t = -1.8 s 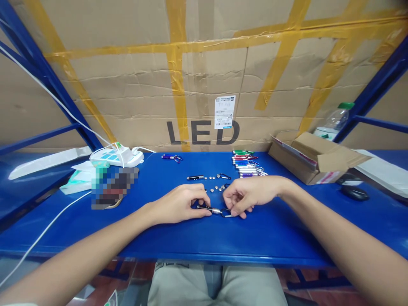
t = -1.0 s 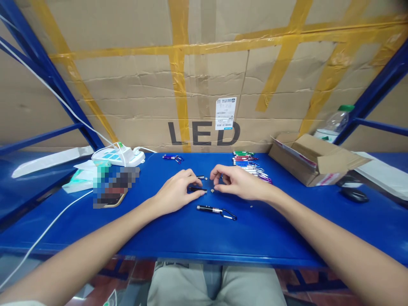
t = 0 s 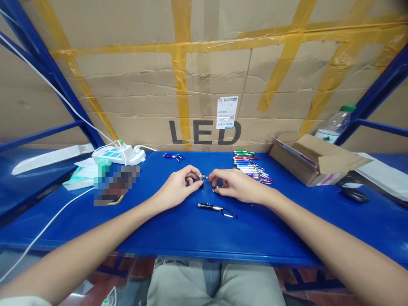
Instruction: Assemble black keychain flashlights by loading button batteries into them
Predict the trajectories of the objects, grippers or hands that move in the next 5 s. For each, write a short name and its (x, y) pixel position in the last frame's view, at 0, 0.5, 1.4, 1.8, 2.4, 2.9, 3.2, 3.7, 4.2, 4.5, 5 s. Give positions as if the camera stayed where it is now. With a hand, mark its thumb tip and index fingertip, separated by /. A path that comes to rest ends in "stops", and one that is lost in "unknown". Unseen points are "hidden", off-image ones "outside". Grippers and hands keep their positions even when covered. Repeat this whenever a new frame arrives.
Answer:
right hand: (218, 189)/(210, 184) (219, 189)/(213, 186) (225, 190)/(217, 185) (225, 191)/(217, 189) (226, 192)/(220, 189) (225, 199)/(226, 194) (227, 197)/(224, 192) (230, 197)/(223, 192) (229, 195)/(219, 189) (228, 195)/(219, 189) (225, 191)/(213, 181)

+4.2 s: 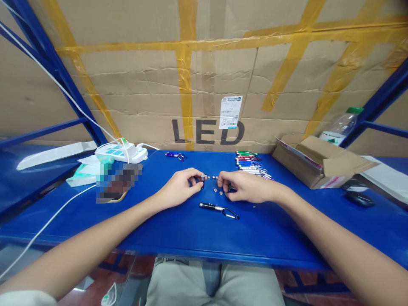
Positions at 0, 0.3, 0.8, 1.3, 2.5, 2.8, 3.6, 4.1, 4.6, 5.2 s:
black flashlight body: (198, 179) (198, 180) (199, 181) (203, 188) (204, 188) (204, 190) (201, 183) (201, 183) (203, 186) (203, 186)
silver button battery: (221, 193) (221, 193) (221, 193) (221, 193) (221, 193) hidden hidden hidden (213, 183) (212, 184)
left hand: (203, 184)/(206, 181) (205, 185)/(205, 181) (207, 187)/(207, 182) (210, 192)/(214, 188) (211, 194)/(214, 190) (212, 196)/(214, 192) (208, 189)/(210, 185) (208, 188)/(210, 185) (208, 190)/(213, 187) (208, 191)/(213, 187)
right hand: (231, 195)/(221, 189) (230, 195)/(221, 189) (227, 191)/(215, 181) (219, 186)/(209, 171) (215, 188)/(207, 174) (216, 188)/(207, 175) (223, 191)/(212, 180) (222, 192)/(210, 183) (217, 184)/(209, 172) (215, 185)/(208, 173)

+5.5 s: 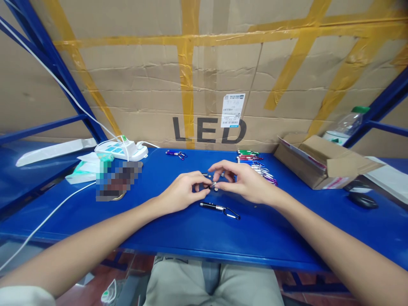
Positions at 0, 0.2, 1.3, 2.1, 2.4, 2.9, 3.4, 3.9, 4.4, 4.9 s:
flashlight end cap with carabiner: hidden hidden hidden hidden (233, 187) (231, 185) (214, 178) (213, 179) stops
silver button battery: (216, 190) (216, 190) (212, 178) (212, 179) hidden hidden hidden hidden hidden hidden
right hand: (216, 185)/(209, 174) (217, 183)/(211, 172) (217, 179)/(210, 167) (216, 179)/(210, 167) (225, 167)/(222, 162) (230, 189)/(228, 189) (218, 176)/(214, 176) (217, 178)/(214, 179) (217, 179)/(213, 176) (217, 181)/(212, 180)

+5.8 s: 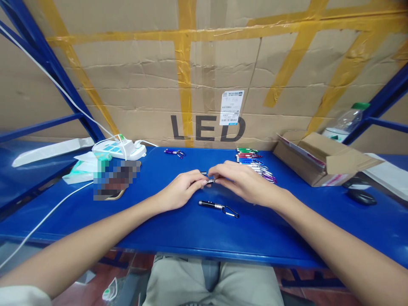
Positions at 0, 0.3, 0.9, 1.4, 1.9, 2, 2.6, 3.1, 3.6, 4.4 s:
left hand: (207, 181)/(209, 188) (208, 182)/(210, 184) (206, 182)/(211, 181) (207, 183)/(211, 181) (208, 186)/(211, 182) (208, 186)/(210, 181) (207, 179)/(209, 177) stops
right hand: (218, 180)/(210, 180) (217, 180)/(211, 174) (216, 181)/(214, 173) (216, 182)/(220, 173) (215, 185)/(218, 175) (215, 185)/(217, 175) (211, 179)/(215, 175) (212, 173)/(214, 179) (208, 173)/(213, 177) (212, 176)/(213, 180)

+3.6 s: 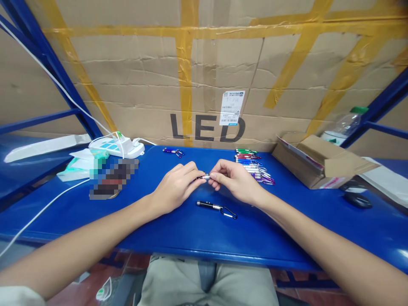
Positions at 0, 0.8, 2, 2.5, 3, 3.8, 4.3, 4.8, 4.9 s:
right hand: (207, 173)/(212, 178) (211, 176)/(212, 181) (207, 175)/(212, 177) (210, 175)/(212, 179) (213, 180)/(210, 183) (210, 182)/(213, 185) (206, 178)/(211, 177) (212, 177)/(208, 181) (213, 177)/(209, 180)

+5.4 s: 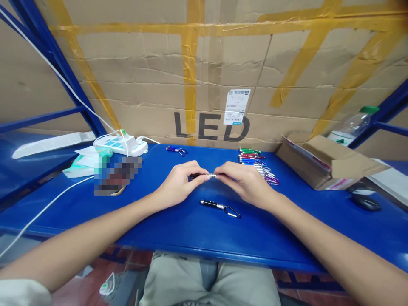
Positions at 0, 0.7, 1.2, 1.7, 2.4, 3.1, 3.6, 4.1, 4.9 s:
right hand: (219, 177)/(213, 177) (215, 179)/(215, 182) (213, 181)/(218, 183) (212, 173)/(216, 176) (215, 176)/(217, 182) (211, 181)/(217, 184) (212, 172)/(216, 176) (214, 175)/(217, 182) (212, 180)/(217, 180)

